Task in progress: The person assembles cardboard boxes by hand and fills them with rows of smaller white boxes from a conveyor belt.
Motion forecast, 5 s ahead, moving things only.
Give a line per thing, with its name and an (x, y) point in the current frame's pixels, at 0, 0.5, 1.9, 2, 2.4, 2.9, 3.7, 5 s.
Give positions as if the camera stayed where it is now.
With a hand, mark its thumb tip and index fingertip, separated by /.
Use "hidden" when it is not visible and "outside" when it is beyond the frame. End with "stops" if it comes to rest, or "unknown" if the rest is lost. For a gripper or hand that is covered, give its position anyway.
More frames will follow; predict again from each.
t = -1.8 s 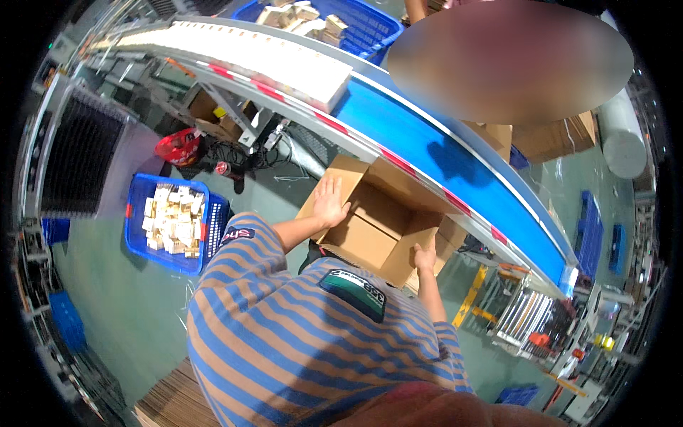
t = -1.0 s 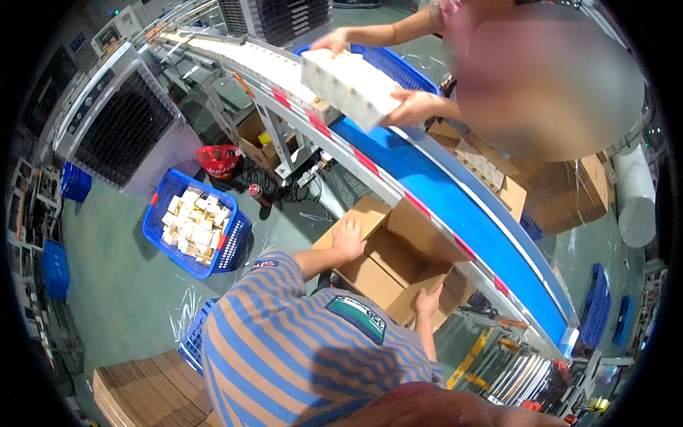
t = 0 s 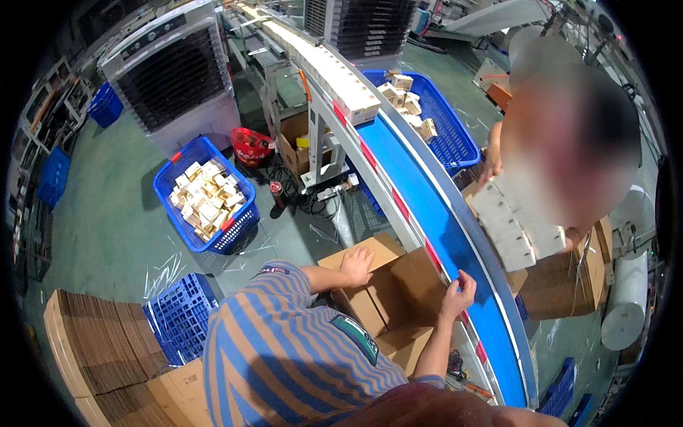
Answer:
brown cardboard box with flaps: (393, 297) (389, 299) (393, 298) (394, 299) (391, 298) (389, 299) (379, 301) (379, 301)
row of small white boxes: (353, 98) (353, 98) (353, 98) (353, 98) (353, 98) (353, 98) (415, 182) (417, 172)
left hand: (369, 276)/(371, 251) (366, 275)/(368, 252) (370, 276)/(372, 251) (371, 275)/(372, 251) (370, 274)/(372, 251) (367, 275)/(369, 251) (403, 159)/(396, 136) (393, 118)/(395, 135)
right hand: (458, 282)/(460, 273) (462, 283)/(464, 275) (464, 280)/(467, 273) (463, 280)/(467, 272) (462, 282)/(465, 275) (462, 280)/(463, 275) (457, 282)/(462, 285) (450, 207)/(440, 207)

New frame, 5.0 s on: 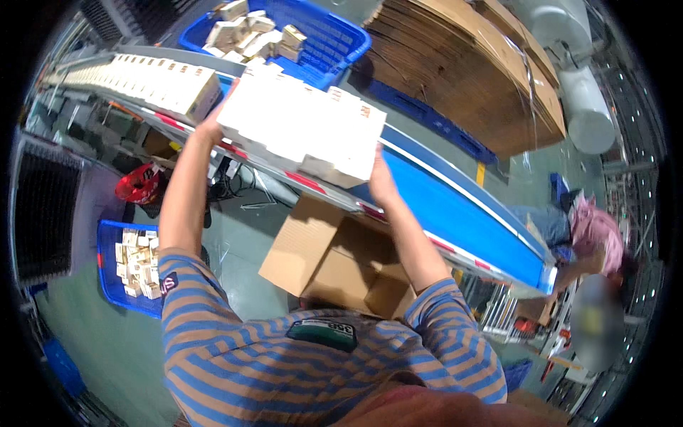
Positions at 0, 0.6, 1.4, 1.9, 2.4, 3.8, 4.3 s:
row of small white boxes: (304, 123) (393, 281) (349, 278) (349, 278) (349, 278) (349, 278) hidden
row of small white boxes: (184, 92) (184, 92) (184, 92) (275, 122) (411, 202) (362, 246) (366, 244)
row of small white boxes: hidden hidden hidden (176, 86) (176, 86) (176, 86) (247, 108)
left hand: (235, 79)/(254, 89) (346, 253)/(339, 238) (355, 222)/(353, 203) (258, 91)/(231, 81) (388, 207)/(372, 157) (355, 266)/(360, 244) (217, 91)/(192, 88)
right hand: (371, 144)/(357, 141) (433, 281)/(427, 270) (380, 254)/(382, 245) (394, 195)/(398, 189) (450, 230)/(465, 212) (356, 272)/(369, 250) (393, 196)/(400, 183)

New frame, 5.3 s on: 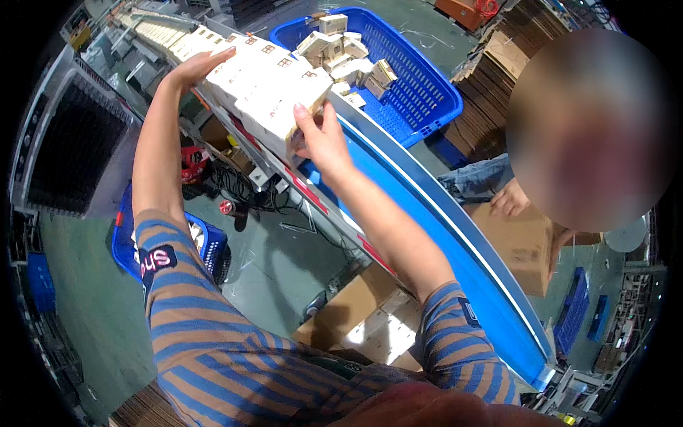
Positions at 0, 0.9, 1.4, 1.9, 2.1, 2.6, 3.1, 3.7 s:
row of small white boxes: (267, 91) (476, 260) (379, 351) stops
row of small white boxes: hidden (279, 131) (279, 131) (279, 131) (279, 131) (317, 145) (491, 309) (419, 346)
left hand: (236, 54)/(224, 56) (436, 212)/(442, 209) (369, 315)/(366, 304) (396, 312)/(414, 295) (334, 117)/(317, 84) (298, 91)/(272, 89) (449, 267)/(441, 233) (409, 335)/(405, 298)
right hand: (298, 108)/(317, 102) (519, 310)/(498, 280) (420, 353)/(420, 353) (414, 337)/(420, 323) (434, 295)/(441, 282) (427, 291)/(438, 278) (488, 312)/(505, 298) (419, 340)/(425, 326)

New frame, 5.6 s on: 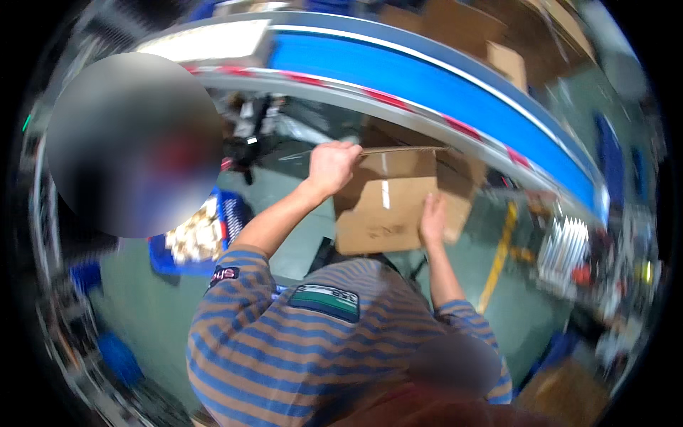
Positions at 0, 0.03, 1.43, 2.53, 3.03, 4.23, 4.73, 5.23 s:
brown cardboard box with flaps: (393, 197) (397, 200) (509, 271) (580, 236) (587, 246) hidden hidden hidden
closed printed cardboard box: hidden hidden hidden hidden hidden (356, 383) (341, 386) (338, 380)
left hand: (357, 166)/(350, 161) (369, 173)/(365, 163) (511, 228)/(500, 235) (587, 233)/(582, 218) (568, 249)/(560, 241) (411, 332)/(401, 335) (353, 344)/(341, 352) (319, 332)/(302, 337)
right hand: (427, 195)/(439, 193) (431, 201)/(441, 199) (540, 300)/(531, 301) (596, 232)/(598, 235) (591, 239)/(597, 240) (441, 227)/(449, 227) (366, 275)/(372, 271) (344, 290)/(348, 287)

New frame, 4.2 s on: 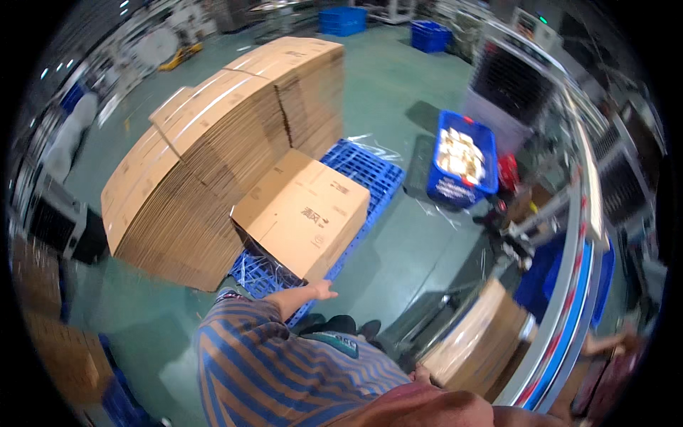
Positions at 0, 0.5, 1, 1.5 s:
closed printed cardboard box: (301, 213) (300, 197) (297, 200) (310, 194)
left hand: (334, 297)/(325, 286) (346, 236)/(338, 221) (363, 213)/(360, 196) (360, 215)/(349, 209)
right hand: (415, 361)/(412, 368) (413, 278)/(411, 285) (410, 254)/(409, 258) (410, 270)/(409, 278)

